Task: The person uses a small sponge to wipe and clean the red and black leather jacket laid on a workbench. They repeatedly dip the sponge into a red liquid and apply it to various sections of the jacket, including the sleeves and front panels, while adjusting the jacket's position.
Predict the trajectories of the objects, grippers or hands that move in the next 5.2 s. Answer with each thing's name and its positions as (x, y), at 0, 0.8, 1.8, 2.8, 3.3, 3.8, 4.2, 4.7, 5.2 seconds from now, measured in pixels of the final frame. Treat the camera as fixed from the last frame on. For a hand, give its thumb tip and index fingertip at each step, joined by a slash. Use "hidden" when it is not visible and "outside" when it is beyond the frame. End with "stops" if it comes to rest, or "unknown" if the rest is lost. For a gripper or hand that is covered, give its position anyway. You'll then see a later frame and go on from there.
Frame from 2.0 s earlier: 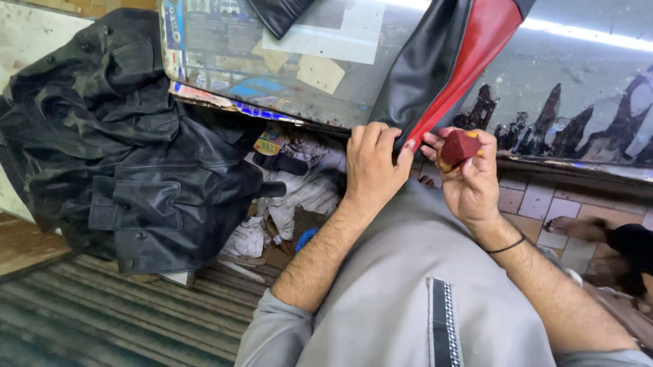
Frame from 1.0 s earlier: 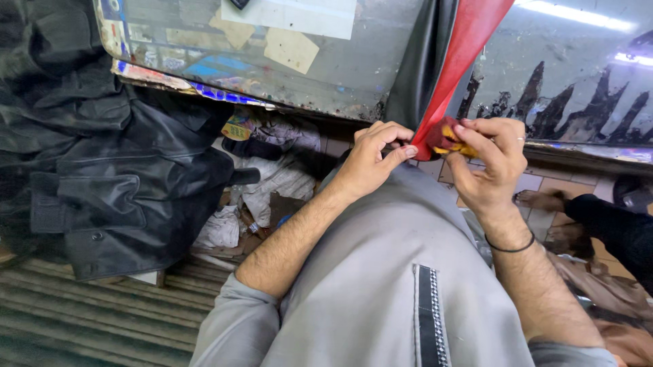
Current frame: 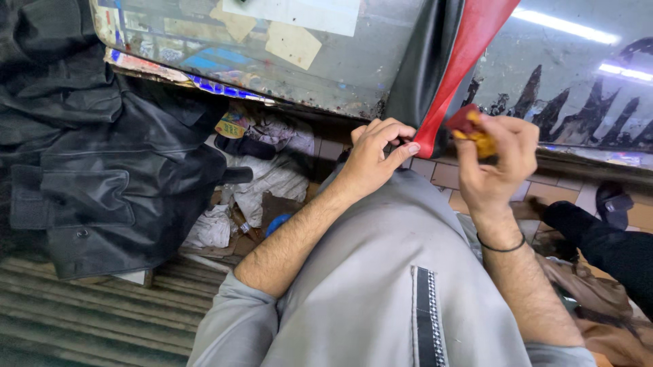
red-stained yellow sponge: (470, 131) (452, 147) (439, 157) (447, 158) (451, 155) (452, 144) (489, 125) (485, 169) (458, 173)
red and black leather jacket: (444, 61) (443, 60) (444, 63) (457, 53) (456, 54) (458, 51) (461, 49) (460, 29) (475, 8)
left hand: (417, 148)/(412, 137) (411, 159)/(412, 138) (408, 158)/(414, 139) (411, 162)/(417, 141) (405, 159)/(418, 142) (407, 161)/(417, 143) (410, 163)/(419, 143) (406, 114)/(389, 84) (383, 98)/(391, 84)
right hand: (470, 134)/(482, 118) (440, 148)/(446, 132) (433, 161)/(440, 149) (448, 169)/(451, 149) (453, 160)/(457, 145) (452, 148)/(460, 137) (482, 131)/(498, 123) (498, 181)/(504, 154) (465, 182)/(465, 157)

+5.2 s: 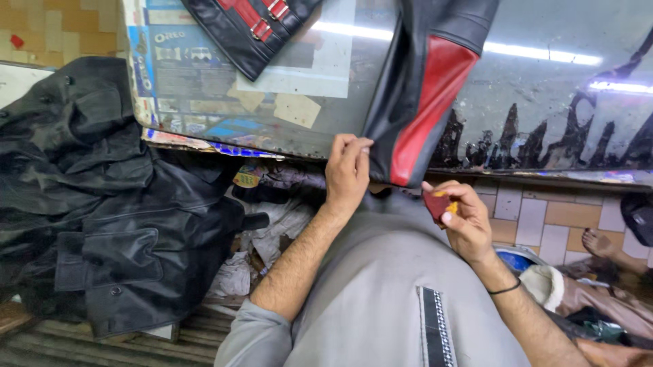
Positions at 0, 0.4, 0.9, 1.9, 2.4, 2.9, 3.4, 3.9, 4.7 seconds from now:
red-stained yellow sponge: (441, 206) (458, 196) (456, 196) (436, 216) (433, 212) (431, 209) (433, 207) (442, 205) (549, 188)
red and black leather jacket: (423, 71) (427, 69) (424, 69) (404, 64) (407, 68) (405, 74) (407, 72) (414, 45) outside
left hand: (363, 149)/(367, 138) (380, 181)/(390, 154) (379, 193)/(398, 165) (378, 191)/(365, 163) (384, 190)/(392, 174) (385, 191)/(394, 177) (386, 189)/(392, 180) (381, 180)/(383, 170) (397, 52)/(383, 54)
right hand: (447, 214)/(445, 191) (466, 206)/(464, 187) (464, 205)/(467, 182) (444, 228)/(436, 201) (441, 224)/(433, 199) (440, 222)/(434, 197) (440, 219)/(436, 193) (452, 215)/(441, 194) (564, 197)/(559, 169)

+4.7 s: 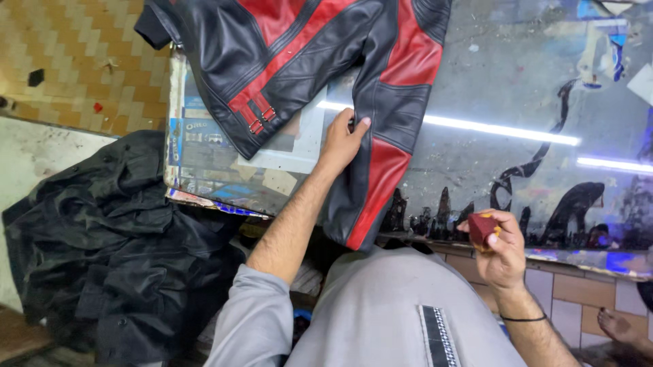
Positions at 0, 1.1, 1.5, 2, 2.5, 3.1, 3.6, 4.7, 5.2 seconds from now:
red-stained yellow sponge: (483, 230) (497, 203) outside outside outside (599, 207) (543, 226) (460, 236) (499, 234)
red and black leather jacket: (326, 61) (295, 50) (322, 56) (294, 35) (309, 39) (329, 33) (297, 19) (305, 24) (319, 17)
left hand: (369, 119)/(361, 121) (306, 168)/(301, 159) (317, 162)/(320, 172) (382, 126)/(392, 123) (425, 180)/(411, 157) (432, 169)/(438, 162) (464, 200)/(463, 206) (441, 121)/(467, 89) (507, 142)/(520, 135)
right hand: (493, 238)/(491, 216) (500, 215)/(508, 192) outside outside outside (609, 211)/(623, 198) (549, 237)/(570, 224) (454, 246)/(466, 230) (492, 243)/(513, 235)

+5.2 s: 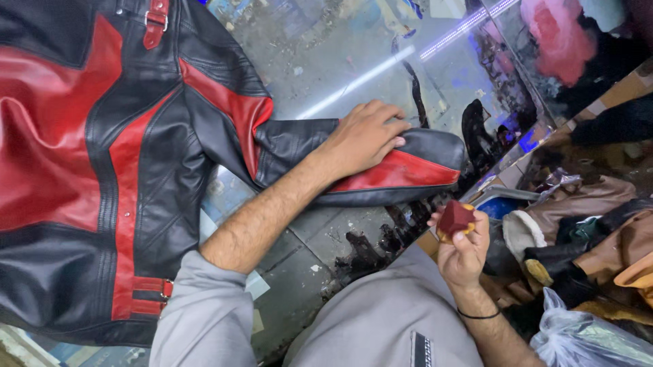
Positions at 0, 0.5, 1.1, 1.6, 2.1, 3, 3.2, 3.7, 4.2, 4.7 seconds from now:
red-stained yellow sponge: (455, 220) (458, 224) (419, 224) (441, 201) (465, 225) (444, 222) (453, 217) (453, 224) (440, 215) (431, 219)
red and black leather jacket: (133, 168) (132, 171) (209, 100) (142, 123) (109, 184) (138, 191) (139, 202) (164, 187) (185, 180) (211, 156)
left hand: (402, 146)/(406, 132) (439, 161)/(470, 145) (336, 116)/(321, 103) (315, 154)/(294, 146) (299, 244)/(286, 227) (341, 255)/(315, 224) (361, 234)/(355, 205) (427, 175)/(440, 144) (426, 190)/(444, 179) (439, 186)/(461, 181)
right hand: (457, 234)/(465, 211) (452, 232)/(481, 214) (429, 237)/(432, 205) (450, 215)/(455, 179) (481, 237)/(487, 194) (457, 243)/(469, 202) (465, 233)/(479, 197) (465, 232)/(471, 210) (434, 221)/(456, 204) (422, 220)/(438, 211)

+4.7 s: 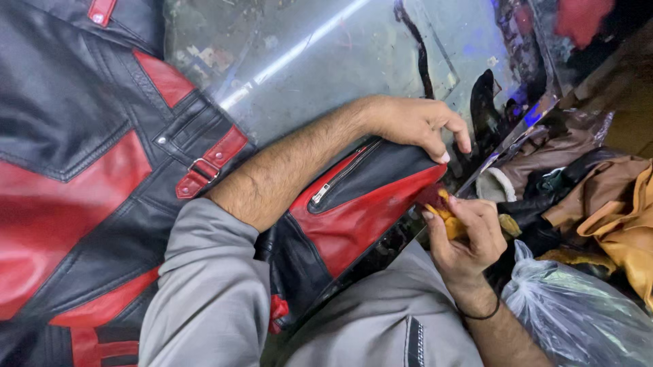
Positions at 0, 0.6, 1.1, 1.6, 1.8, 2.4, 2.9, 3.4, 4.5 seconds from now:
red-stained yellow sponge: (441, 209) (451, 197) (454, 197) (393, 218) (395, 217) (410, 209) (454, 201) (467, 199) (452, 192)
red and black leather jacket: (133, 183) (143, 169) (152, 179) (166, 184) (166, 192) (165, 188) (169, 186) (175, 185) (185, 185)
left hand: (444, 163)/(467, 151) (457, 166)/(481, 150) (456, 167)/(485, 148) (464, 169)/(498, 147) (465, 169)/(497, 149) (462, 169)/(496, 150) (465, 167)/(499, 149) (467, 160)/(501, 138) (478, 159)/(515, 136)
right hand: (429, 209)/(450, 201) (442, 186)/(456, 188) (439, 186)/(456, 188) (391, 212)/(398, 208) (391, 205)/(400, 208) (402, 198)/(413, 199) (443, 190)/(458, 189) (459, 195)/(474, 188) (456, 196)/(458, 192)

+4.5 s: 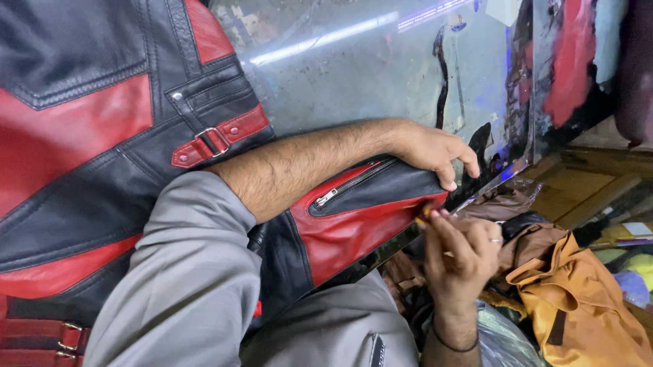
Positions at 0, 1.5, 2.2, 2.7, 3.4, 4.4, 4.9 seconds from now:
red-stained yellow sponge: (428, 214) (356, 223) (322, 232) (412, 216) (374, 216) (383, 237) (453, 230)
red and black leather jacket: (128, 153) (106, 163) (104, 169) (98, 156) (89, 145) (14, 145) outside
left hand: (445, 191)/(475, 177) (436, 192)/(463, 181) (434, 188)/(460, 178) (431, 189)/(458, 178) (427, 186)/(455, 172) (407, 192)/(434, 179) (407, 194)/(425, 179)
right hand: (430, 219)/(435, 214) (359, 238)/(359, 226) (337, 242)/(333, 230) (397, 215)/(408, 206) (371, 228)/(377, 221) (373, 240)/(382, 225) (442, 229)/(462, 220)

